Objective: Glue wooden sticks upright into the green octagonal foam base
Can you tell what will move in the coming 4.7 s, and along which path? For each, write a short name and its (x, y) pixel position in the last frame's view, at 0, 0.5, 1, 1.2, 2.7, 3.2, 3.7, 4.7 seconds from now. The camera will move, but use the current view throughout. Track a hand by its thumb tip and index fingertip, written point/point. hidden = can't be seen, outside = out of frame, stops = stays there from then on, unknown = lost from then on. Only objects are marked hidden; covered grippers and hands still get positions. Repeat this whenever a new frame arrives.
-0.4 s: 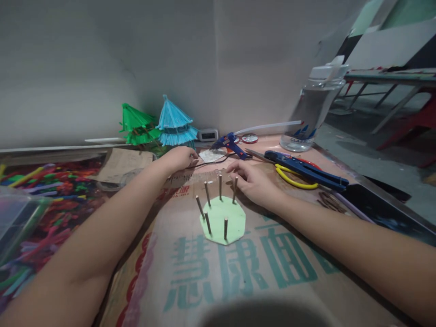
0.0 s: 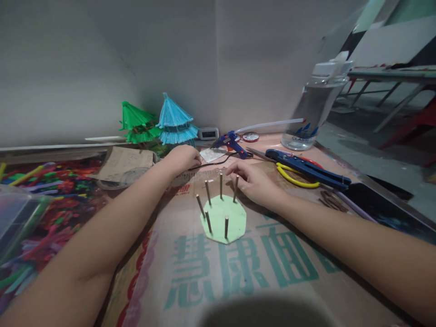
right hand: (231, 176)/(227, 177) (230, 177)/(226, 178) (230, 178)/(225, 178) (230, 178)/(225, 178) (274, 141)/(270, 140) (288, 155)/(284, 153) (285, 163)/(282, 160) (227, 173)/(222, 173)

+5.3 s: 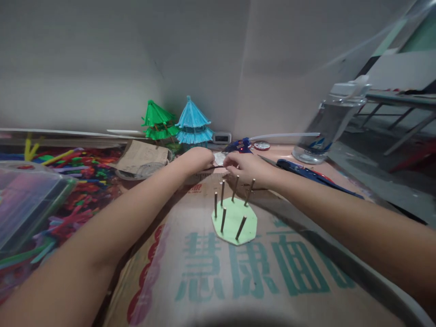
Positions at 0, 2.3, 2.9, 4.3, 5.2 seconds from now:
left hand: (212, 165)/(212, 167) (212, 166)/(209, 169) (212, 162)/(208, 166) (229, 120)/(225, 137) (209, 164)/(210, 165)
right hand: (229, 167)/(224, 168) (270, 150)/(276, 148) (282, 156)/(273, 156) (235, 144)/(232, 148) (219, 161)/(218, 163)

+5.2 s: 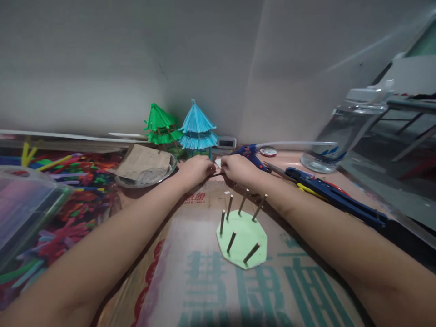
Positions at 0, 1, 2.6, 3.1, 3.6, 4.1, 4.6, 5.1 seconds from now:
left hand: (213, 171)/(214, 172) (216, 170)/(215, 170) (227, 161)/(220, 168) (222, 171)/(218, 176) (223, 173)/(218, 178) stops

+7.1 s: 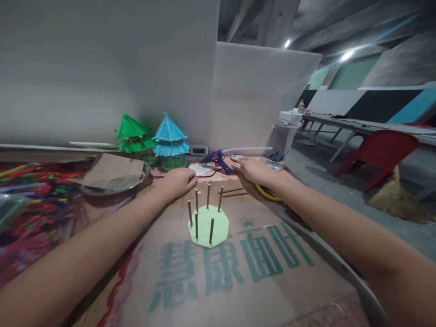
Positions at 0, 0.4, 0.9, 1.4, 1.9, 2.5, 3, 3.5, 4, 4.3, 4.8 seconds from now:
brown wooden stick: (235, 194) (235, 194) (235, 194) (235, 194) (235, 194) (235, 194) (235, 194) (235, 194) (235, 194) (211, 254) (225, 255)
left hand: (197, 178)/(193, 183) (183, 175)/(189, 182) (199, 223)/(190, 206) (205, 229)/(203, 221) (204, 229)/(202, 224) (199, 219)/(196, 218) (190, 207)/(191, 199) (184, 203)/(186, 190) (215, 282)/(224, 283) (213, 255)/(217, 241) (215, 250)/(204, 267)
right hand: (237, 171)/(235, 165) (233, 198)/(221, 191) (230, 215)/(228, 212) (220, 235)/(220, 239) (221, 232)/(224, 237) (233, 206)/(234, 210) (227, 213)/(227, 212) (239, 197)/(234, 197) (247, 185)/(242, 184) (236, 266)/(220, 276) (251, 257)/(232, 255)

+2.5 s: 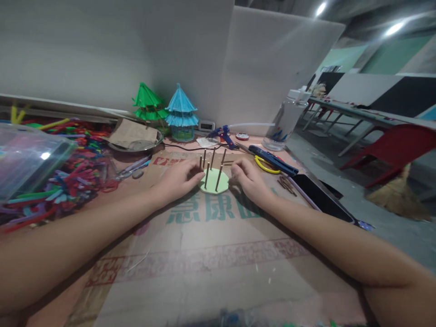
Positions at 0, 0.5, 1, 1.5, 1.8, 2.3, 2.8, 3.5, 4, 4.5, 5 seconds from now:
brown wooden stick: (228, 164) (228, 164) (228, 164) (235, 159) (212, 190) (222, 192) (224, 192) (224, 187) stops
left hand: (204, 174)/(201, 175) (197, 167)/(198, 162) (192, 163)/(194, 154) (213, 209)/(220, 209) (213, 189)/(217, 186) (215, 189)/(206, 202) (219, 205)/(216, 209) (223, 199)/(222, 210) (221, 209)/(223, 211) (220, 214)/(223, 215) (221, 215)/(219, 216)
right hand: (232, 166)/(232, 171) (227, 172)/(227, 173) (238, 167)/(235, 167) (246, 152)/(242, 152) (229, 196)/(217, 199) (240, 184)/(227, 190) (220, 193)/(219, 203) (224, 181)/(222, 188) (226, 180)/(224, 185) (224, 185)/(223, 189) (226, 186)/(223, 189)

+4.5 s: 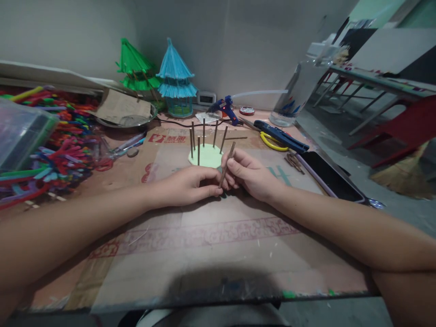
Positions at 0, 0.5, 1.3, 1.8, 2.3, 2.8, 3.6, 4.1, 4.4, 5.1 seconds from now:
brown wooden stick: (227, 164) (228, 165) (227, 179) (217, 167) (215, 164) (217, 165) (210, 144) (213, 150) (209, 138) (191, 84)
left hand: (221, 192)/(225, 193) (222, 193)/(221, 195) (223, 184)/(221, 183) (221, 173)/(222, 179) (227, 171)/(221, 177) (222, 173)/(223, 180) (213, 172)/(204, 176) (210, 169)/(202, 173) (209, 167)/(221, 163) (192, 104)/(195, 99)
right hand: (226, 160)/(224, 166) (228, 161)/(225, 166) (223, 172)/(229, 176) (214, 179)/(218, 184) (211, 179)/(212, 186) (209, 182)/(211, 182) (206, 150)/(213, 154) (213, 156)/(220, 162) (217, 169)/(218, 174) (238, 115)/(240, 113)

